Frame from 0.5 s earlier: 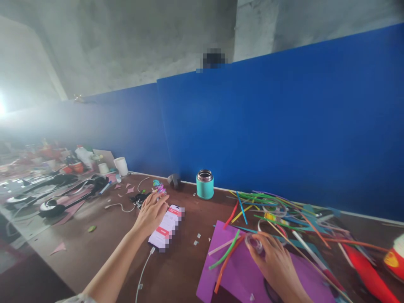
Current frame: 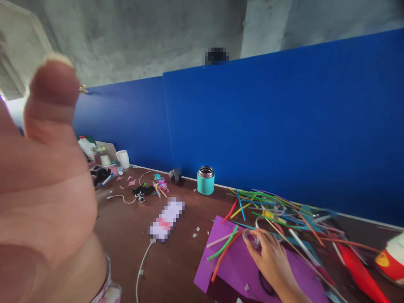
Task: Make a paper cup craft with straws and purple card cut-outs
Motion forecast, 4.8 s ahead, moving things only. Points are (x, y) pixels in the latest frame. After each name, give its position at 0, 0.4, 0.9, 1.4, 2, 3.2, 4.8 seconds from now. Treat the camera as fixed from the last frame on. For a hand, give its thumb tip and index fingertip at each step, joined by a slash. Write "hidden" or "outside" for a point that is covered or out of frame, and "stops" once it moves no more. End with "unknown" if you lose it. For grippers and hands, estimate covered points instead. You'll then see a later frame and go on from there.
bunch of orange, green and pink straws: (223, 247) (223, 247) (223, 250) (230, 251) (239, 266) (227, 255) (225, 255)
right hand: (248, 240)/(250, 234) (248, 240)/(250, 234) (250, 243)/(250, 240) (257, 234)/(256, 220) (252, 233)/(244, 229) (255, 234)/(250, 229) (256, 239)/(252, 245)

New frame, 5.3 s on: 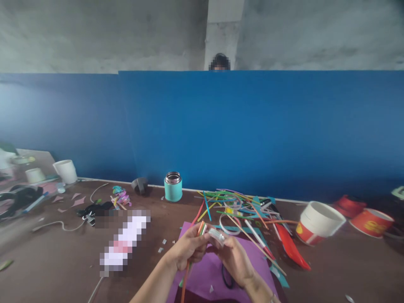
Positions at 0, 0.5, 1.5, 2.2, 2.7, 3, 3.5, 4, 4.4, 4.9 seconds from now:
left hand: (210, 234)/(213, 232) (217, 240)/(217, 238) (217, 239)/(217, 239) (215, 240)/(214, 239) (214, 239)/(214, 238) (205, 230)/(207, 228) (204, 228)/(206, 229) (208, 228)/(208, 230) (204, 226)/(207, 228) (205, 225)/(209, 228)

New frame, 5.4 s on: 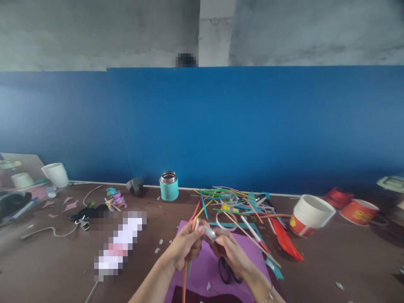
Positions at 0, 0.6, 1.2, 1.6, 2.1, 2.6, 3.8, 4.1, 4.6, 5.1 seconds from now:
bunch of orange, green and pink straws: (187, 261) (186, 261) (189, 262) (189, 263) (184, 262) (176, 262) (182, 260) (183, 260) (184, 260) (188, 255)
small roll of clear tape: (209, 233) (209, 232) (209, 232) (210, 234) (208, 234) (206, 241) (210, 241) (210, 241) (210, 240) (210, 226)
left hand: (204, 226)/(206, 228) (208, 230)/(209, 229) (202, 226)/(206, 232) (204, 228)/(206, 234) (201, 227)/(204, 232) (205, 240)/(199, 239) (210, 240)/(204, 239) (211, 242)/(205, 240) (212, 242)/(205, 239) (207, 224)/(205, 225)
right hand: (215, 239)/(214, 246) (212, 232)/(216, 243) (213, 236)/(213, 244) (215, 240)/(215, 247) (213, 237)/(213, 246) (204, 240)/(206, 247) (214, 239)/(213, 244) (214, 239)/(213, 245) (214, 238)/(213, 243) (213, 227)/(211, 235)

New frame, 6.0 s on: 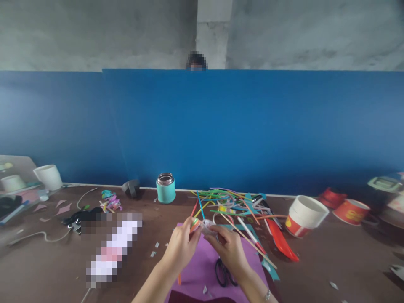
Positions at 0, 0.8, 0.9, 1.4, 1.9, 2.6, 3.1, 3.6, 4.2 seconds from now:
bunch of orange, green and pink straws: (184, 251) (177, 245) (179, 245) (179, 243) (179, 242) (175, 240) (188, 241) (198, 248) (198, 248)
small roll of clear tape: (208, 227) (212, 223) (208, 225) (206, 228) (206, 227) (207, 237) (217, 211) (215, 215) (215, 214)
left hand: (201, 228)/(202, 231) (194, 226)/(195, 231) (196, 225)/(197, 226) (194, 232)/(196, 235) (195, 231)/(196, 235) (194, 234)/(195, 236) (206, 218)/(210, 223) (213, 225)/(223, 231) (215, 224)/(222, 230)
right hand: (205, 235)/(206, 233) (208, 229)/(210, 229) (207, 229)/(208, 229) (207, 238)/(204, 232) (211, 234)/(209, 233) (209, 242)/(201, 240) (215, 205)/(211, 207) (211, 206)/(207, 209) (212, 214)/(209, 206)

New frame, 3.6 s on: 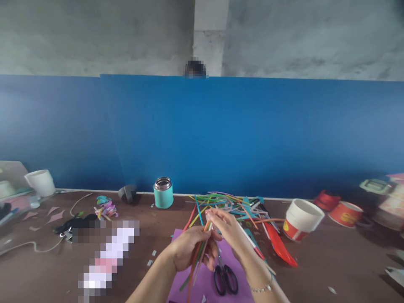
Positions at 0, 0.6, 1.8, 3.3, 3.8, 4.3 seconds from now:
bunch of orange, green and pink straws: (196, 255) (196, 255) (197, 253) (190, 251) (187, 248) (187, 248)
left hand: (212, 230)/(222, 237) (213, 229)/(221, 236) (211, 221)/(212, 229) (207, 219)/(208, 230) (207, 222)/(204, 235) (209, 223)/(208, 238)
right hand: (208, 211)/(205, 214) (210, 219)/(207, 211) (214, 221)/(208, 208) (212, 214)/(209, 216) (205, 219)/(207, 229) (206, 220)/(206, 223)

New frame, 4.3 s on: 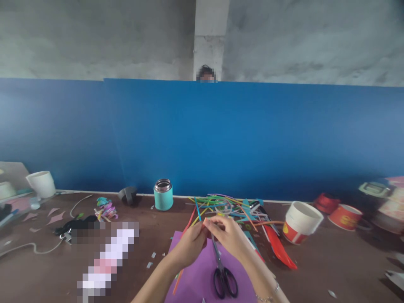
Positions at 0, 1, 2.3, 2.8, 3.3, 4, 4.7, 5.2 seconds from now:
bunch of orange, green and pink straws: (187, 250) (181, 234) (181, 237) (181, 236) (180, 237) (176, 238) (181, 237) (181, 237)
small roll of clear tape: hidden (211, 234) (208, 224) stops
left hand: (209, 225)/(207, 240) (204, 229)/(208, 223) (201, 215)/(199, 230) (203, 214)/(199, 219) (199, 224)/(204, 220) (196, 222)/(200, 217) (201, 214)/(202, 225) (201, 215)/(202, 225)
right hand: (206, 222)/(206, 225) (210, 216)/(208, 222) (205, 221)/(203, 217) (207, 223)/(201, 218) (207, 223)/(201, 218) (206, 229)/(200, 215) (207, 227)/(201, 222) (205, 227)/(201, 226)

